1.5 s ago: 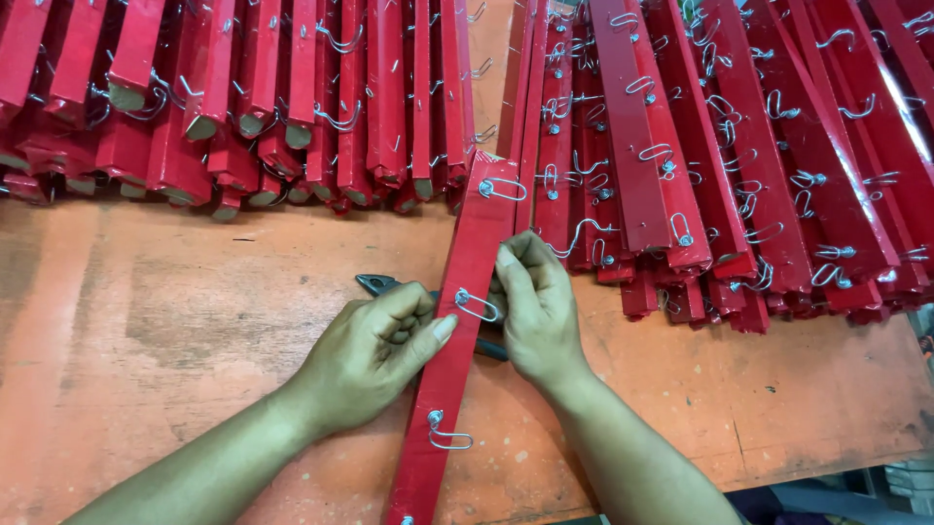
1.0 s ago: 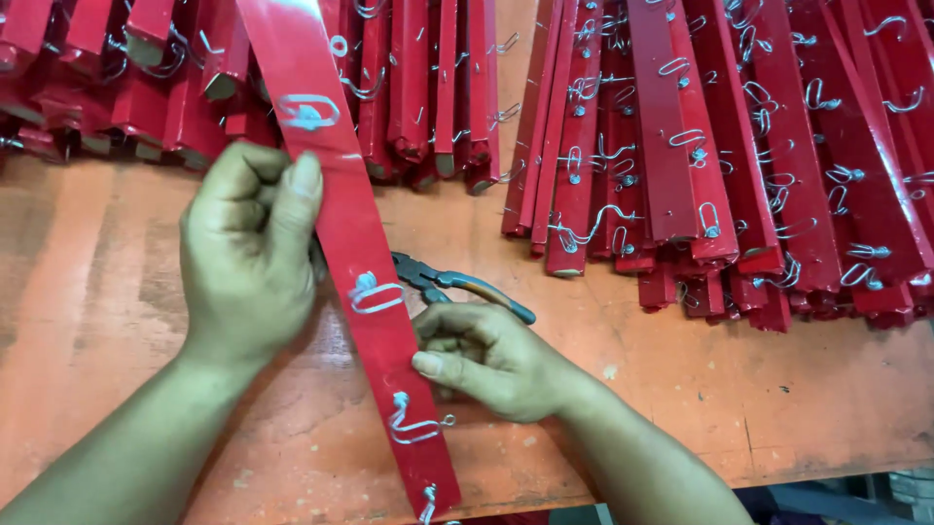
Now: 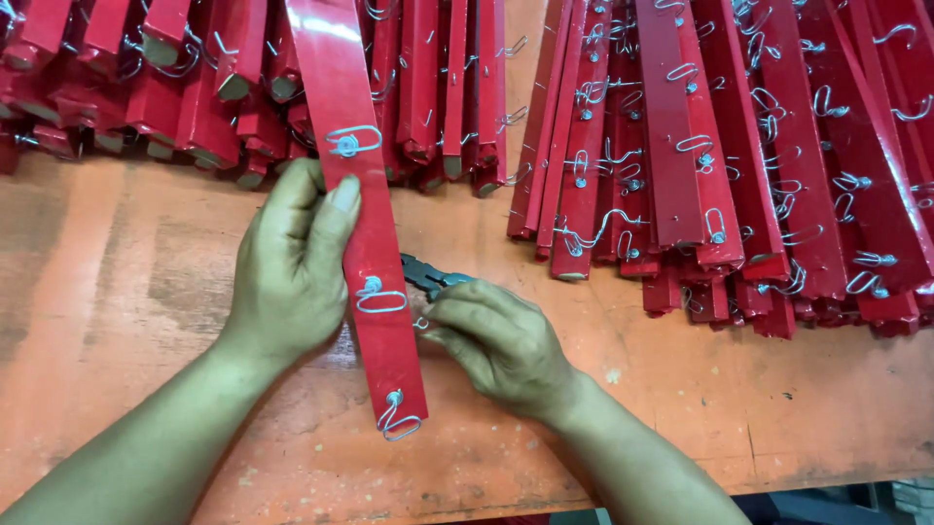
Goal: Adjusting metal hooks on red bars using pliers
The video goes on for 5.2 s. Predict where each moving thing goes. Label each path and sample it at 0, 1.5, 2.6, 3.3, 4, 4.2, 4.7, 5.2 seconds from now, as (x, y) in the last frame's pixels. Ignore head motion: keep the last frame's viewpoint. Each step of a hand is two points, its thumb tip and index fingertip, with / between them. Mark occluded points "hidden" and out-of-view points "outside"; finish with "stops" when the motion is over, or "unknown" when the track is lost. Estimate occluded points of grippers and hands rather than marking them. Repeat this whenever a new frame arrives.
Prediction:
red bar with metal hooks: (358, 182) (372, 195) (369, 196) (373, 199) (372, 194) (372, 201) (393, 196) (384, 209)
left hand: (348, 190)/(361, 200) (368, 206)/(378, 212) (362, 204)/(371, 221) (365, 207)/(381, 213) (367, 205)/(377, 213) (363, 205)/(379, 210) (389, 217)/(383, 231) (375, 211)/(390, 228)
right hand: (431, 332)/(431, 315) (434, 341)/(425, 335) (438, 345)/(430, 336) (441, 347)/(424, 329) (448, 322)/(434, 338) (438, 349)/(425, 324) (431, 324)/(439, 348) (439, 356)/(431, 342)

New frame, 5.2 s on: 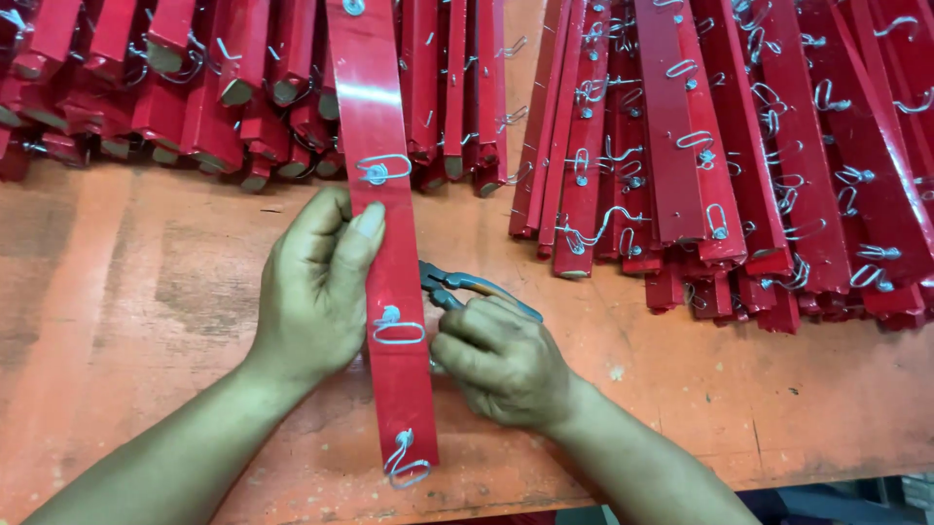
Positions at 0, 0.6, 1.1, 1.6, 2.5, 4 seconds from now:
red bar with metal hooks: (382, 211) (387, 198) (395, 221) (380, 206) (381, 202) (248, 298)
left hand: (373, 214)/(389, 230) (382, 217)/(387, 231) (384, 222)/(387, 258) (373, 214)/(389, 221) (376, 214)/(385, 222) (420, 269)/(422, 234)
right hand: (439, 357)/(432, 343) (438, 326)/(449, 364) (464, 376)/(435, 360) (440, 339)/(449, 368) (439, 332)/(453, 362) (458, 278)/(444, 212)

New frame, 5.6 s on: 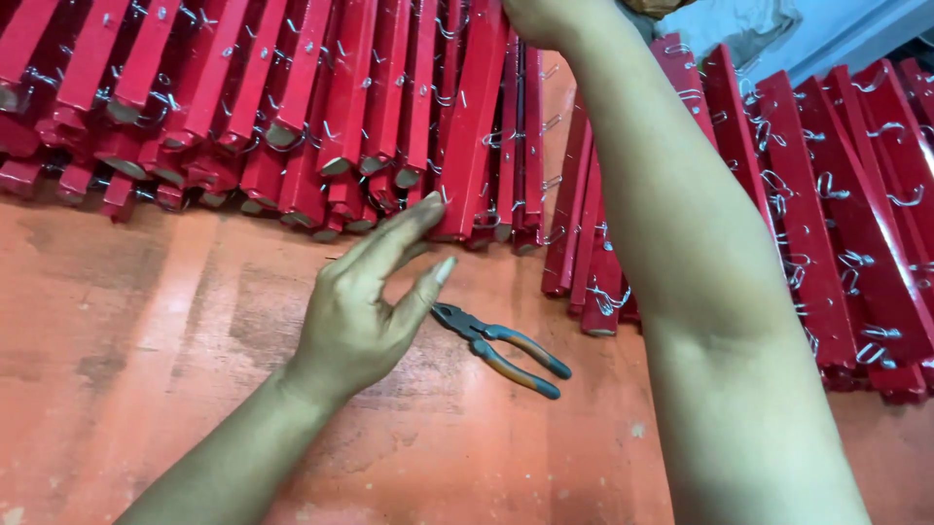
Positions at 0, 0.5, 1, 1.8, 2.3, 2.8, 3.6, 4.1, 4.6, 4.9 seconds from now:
red bar with metal hooks: (476, 109) (445, 49) (444, 64) (459, 70) (461, 71) (463, 72) (512, 61) stops
left hand: (444, 269)/(437, 210) (458, 286)/(437, 200) (463, 290)/(444, 203) (462, 290)/(442, 193) (457, 275)/(440, 194) (450, 265)/(438, 203) (567, 263)/(569, 230) (887, 263)/(900, 205) (829, 265)/(844, 223) (820, 259)/(833, 222)

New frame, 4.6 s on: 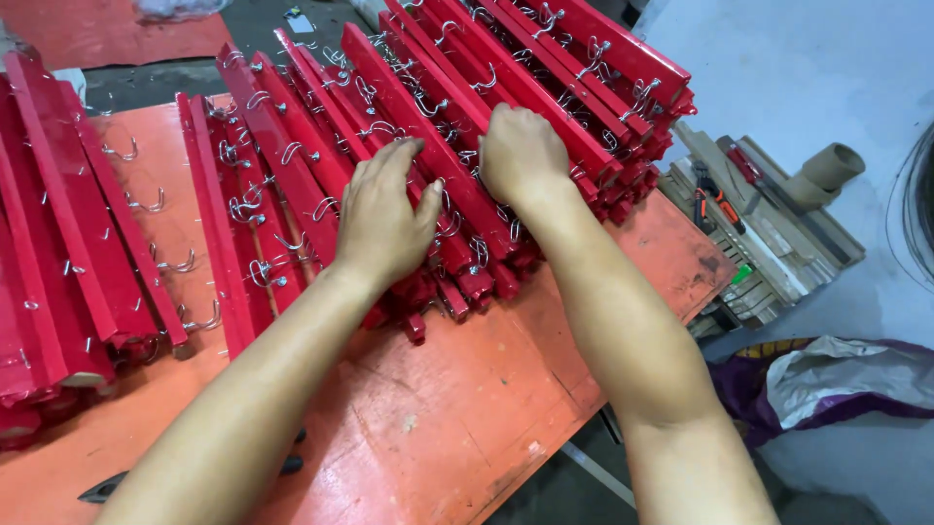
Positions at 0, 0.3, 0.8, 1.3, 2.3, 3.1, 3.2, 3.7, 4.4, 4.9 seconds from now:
red bar with metal hooks: (355, 139) (355, 139) (355, 139) (363, 157) (93, 259) (85, 421) (124, 450) outside outside outside
left hand: (437, 187)/(426, 143) (424, 188)/(416, 149) (419, 180)/(402, 139) (327, 188)/(325, 155) (98, 259)/(59, 273) (116, 466)/(73, 495) (43, 505)/(32, 481) outside outside outside
right hand: (485, 145)/(503, 134) (492, 139)/(509, 131) (486, 122)/(505, 116) (358, 174)/(385, 159) (211, 210)/(201, 177) (82, 326)/(136, 351) (89, 356)/(109, 381) outside/(85, 524) outside outside

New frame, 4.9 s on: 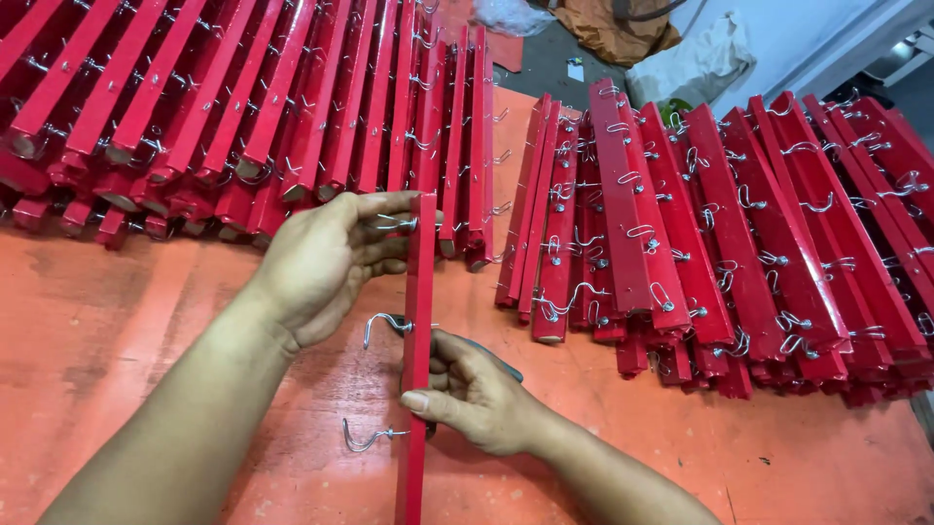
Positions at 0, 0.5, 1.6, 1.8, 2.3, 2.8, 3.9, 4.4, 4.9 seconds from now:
red bar with metal hooks: (416, 379) (414, 396) (400, 388) (392, 386) (391, 392) (395, 393) (398, 396) (390, 388) (401, 375)
pliers with teal and orange handles: (452, 344) (452, 344) (452, 344) (452, 348) (459, 326) (507, 285) (501, 271) (439, 320) (443, 337)
left hand: (368, 205)/(420, 199) (369, 228)/(413, 217) (430, 258)/(428, 218) (418, 256)/(419, 216) (420, 265)/(422, 216) (428, 267)/(425, 226) (430, 269)/(427, 221) (415, 257)/(410, 223) (425, 228)/(412, 193)
right hand: (405, 398)/(388, 327) (407, 416)/(391, 375) (403, 416)/(408, 400) (429, 399)/(458, 331) (458, 334)/(470, 342) (524, 300)/(504, 311) (515, 272)/(505, 296) (449, 284)/(442, 359) (433, 347)/(417, 352)

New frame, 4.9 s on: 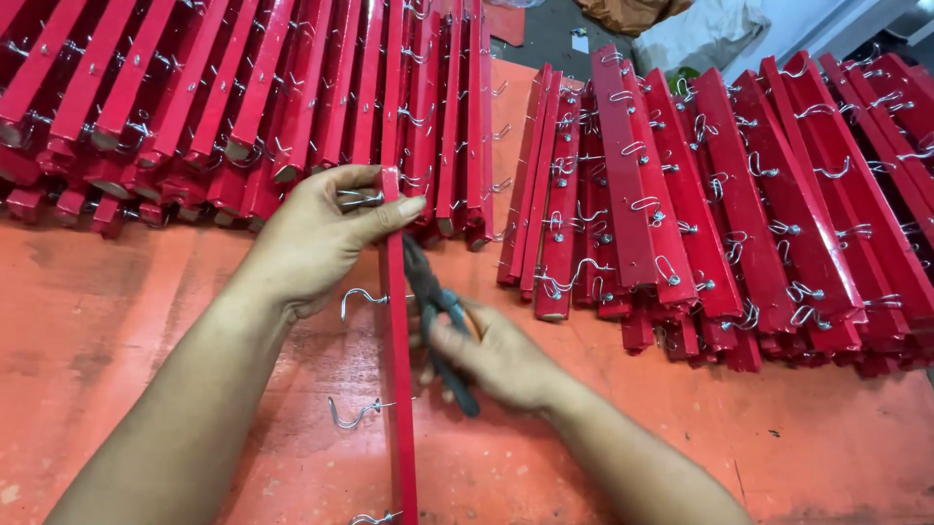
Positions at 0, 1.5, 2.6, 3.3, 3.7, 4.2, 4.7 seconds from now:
red bar with metal hooks: (400, 354) (418, 340) (400, 361) (380, 359) (381, 340) (432, 301) (491, 200)
pliers with teal and orange handles: (435, 314) (456, 299) (497, 327) (447, 373) (428, 359) (476, 316) (511, 279)
left hand: (418, 205)/(406, 170) (428, 315)/(436, 258) (434, 335)/(424, 286) (407, 312)/(392, 271) (395, 273)/(391, 264) (382, 212)/(382, 178) (409, 259)/(411, 271)
right hand: (431, 326)/(416, 332) (414, 366)/(413, 304) (521, 338)/(504, 356) (459, 330)/(463, 424) (432, 359)/(401, 377) (439, 369)/(465, 346) (467, 329)/(472, 300)

